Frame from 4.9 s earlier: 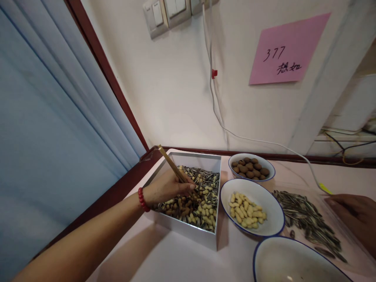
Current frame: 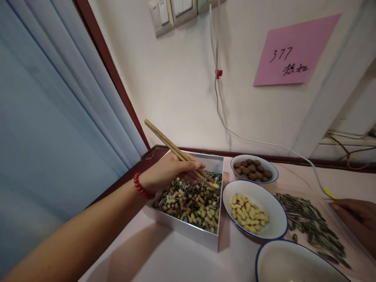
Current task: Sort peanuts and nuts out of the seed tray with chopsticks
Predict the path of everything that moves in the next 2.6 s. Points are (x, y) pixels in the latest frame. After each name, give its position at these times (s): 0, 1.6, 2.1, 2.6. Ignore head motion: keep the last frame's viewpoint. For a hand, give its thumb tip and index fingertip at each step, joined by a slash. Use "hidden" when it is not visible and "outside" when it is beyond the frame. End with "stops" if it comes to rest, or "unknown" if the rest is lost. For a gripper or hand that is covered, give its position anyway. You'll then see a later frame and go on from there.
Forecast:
pair of wooden chopsticks: (179, 154) (184, 170) (188, 175) (178, 164)
left hand: (205, 167)/(205, 168) (203, 188)/(203, 189) (206, 193)/(204, 193) (200, 178)/(198, 182)

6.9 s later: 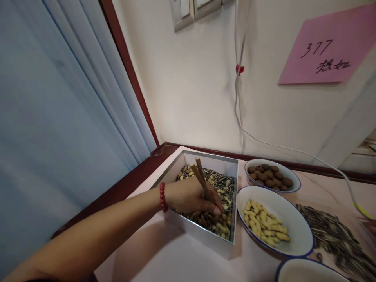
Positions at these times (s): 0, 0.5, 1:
pair of wooden chopsticks: (205, 186) (200, 177) (203, 156)
pale peanut in shell: hidden (214, 213) (253, 198)
left hand: (223, 218)/(226, 217) (218, 198)/(215, 200) (238, 176)/(239, 177)

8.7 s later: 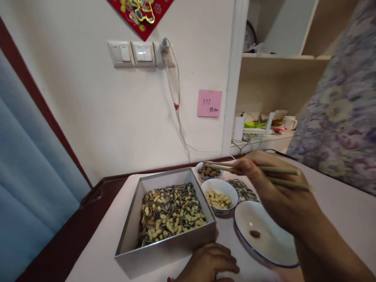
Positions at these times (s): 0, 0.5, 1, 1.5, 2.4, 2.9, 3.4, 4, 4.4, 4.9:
pair of wooden chopsticks: (253, 172) (266, 157) (208, 193) (204, 195) (232, 175) (200, 197) (208, 188) (264, 159) (213, 179) (187, 210)
right hand: (239, 163)/(235, 172) (263, 145)/(254, 157) (201, 184)/(208, 199) (196, 187)/(202, 200) (229, 164)/(224, 177) (192, 191)/(196, 202) (205, 180)/(211, 196) (258, 148)/(251, 159) (216, 170)/(206, 176) (183, 203)/(187, 218)

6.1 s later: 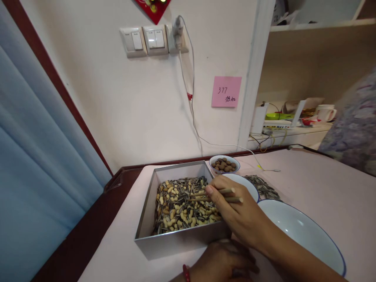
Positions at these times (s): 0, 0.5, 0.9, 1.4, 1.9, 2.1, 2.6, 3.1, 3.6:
pair of wooden chopsticks: (214, 197) (212, 198) (213, 198) (297, 154) (248, 172) (225, 187) (221, 192) (219, 194) (305, 154)
right hand: (208, 186)/(218, 203) (206, 188)/(214, 204) (209, 188)/(218, 205) (289, 141)/(283, 155) (250, 158)/(242, 172) (220, 174)/(227, 191) (215, 181)/(225, 197) (216, 181)/(225, 198) (298, 140)/(292, 153)

